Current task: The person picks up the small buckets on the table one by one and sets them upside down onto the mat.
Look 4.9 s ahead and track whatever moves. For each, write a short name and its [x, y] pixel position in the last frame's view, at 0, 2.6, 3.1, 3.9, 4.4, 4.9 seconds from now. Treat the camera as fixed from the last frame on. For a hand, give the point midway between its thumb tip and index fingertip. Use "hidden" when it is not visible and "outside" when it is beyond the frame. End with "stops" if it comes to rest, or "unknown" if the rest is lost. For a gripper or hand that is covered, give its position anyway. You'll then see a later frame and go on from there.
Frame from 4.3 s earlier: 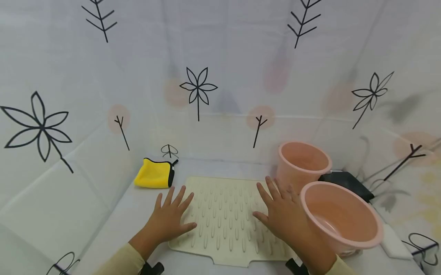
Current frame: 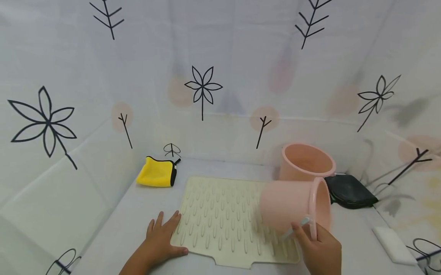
small pink bucket: [296, 208] [243, 213] [236, 210] [217, 201] [197, 197] [177, 193]
left hand: [191, 234] [222, 204] [215, 202] [197, 193] [179, 192] [160, 189]
right hand: [305, 230] [264, 236] unknown

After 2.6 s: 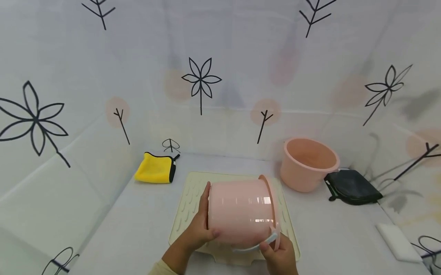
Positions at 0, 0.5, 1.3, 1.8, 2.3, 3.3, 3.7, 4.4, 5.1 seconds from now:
small pink bucket: [243, 212] [236, 208] [216, 200] [196, 195] [175, 191] [187, 188] [197, 188] [203, 192] [206, 192]
left hand: [222, 202] [214, 200] [196, 192] [177, 190] [157, 187] [178, 174] [191, 173] [215, 175] [224, 174]

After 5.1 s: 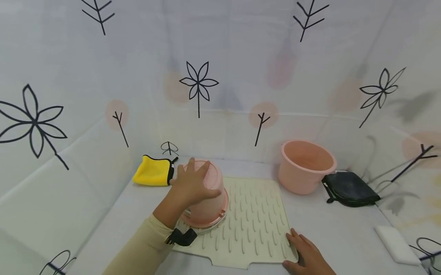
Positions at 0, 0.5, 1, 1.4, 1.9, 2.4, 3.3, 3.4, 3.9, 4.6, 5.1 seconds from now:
left hand: [221, 176] [222, 174] [192, 159] [171, 183] [185, 228] [190, 236] stops
right hand: [290, 250] [288, 250] [289, 251] [289, 251] [289, 250] [289, 251] [294, 241] [298, 235] [319, 196] [324, 169] [322, 176]

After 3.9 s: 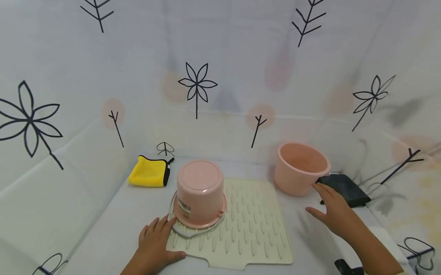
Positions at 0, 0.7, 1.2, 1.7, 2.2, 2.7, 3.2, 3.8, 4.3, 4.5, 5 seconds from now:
small pink bucket: [300, 168] [300, 168] [299, 169] [303, 169] [304, 171] [303, 169] [296, 170] [289, 174] [290, 183] [289, 187] [284, 193]
right hand: [314, 198] [318, 171] [316, 178] [314, 182] [312, 183] [313, 184] [312, 188] [307, 195] [310, 203] [310, 207] [305, 212]

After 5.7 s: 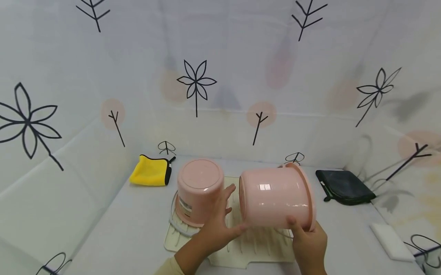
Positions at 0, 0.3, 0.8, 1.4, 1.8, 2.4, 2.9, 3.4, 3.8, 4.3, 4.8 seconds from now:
small pink bucket: [278, 198] [274, 200] [272, 202] [273, 197] [269, 187] [260, 182] [257, 184] [258, 186] [256, 171] [257, 189] [259, 198]
left hand: [247, 204] [252, 197] [253, 199] [253, 206] [250, 194] [255, 178] [266, 176] [277, 177] [281, 170] [279, 189] [279, 195]
right hand: [300, 215] [297, 218] [296, 219] [310, 210] [285, 233] [280, 252] stops

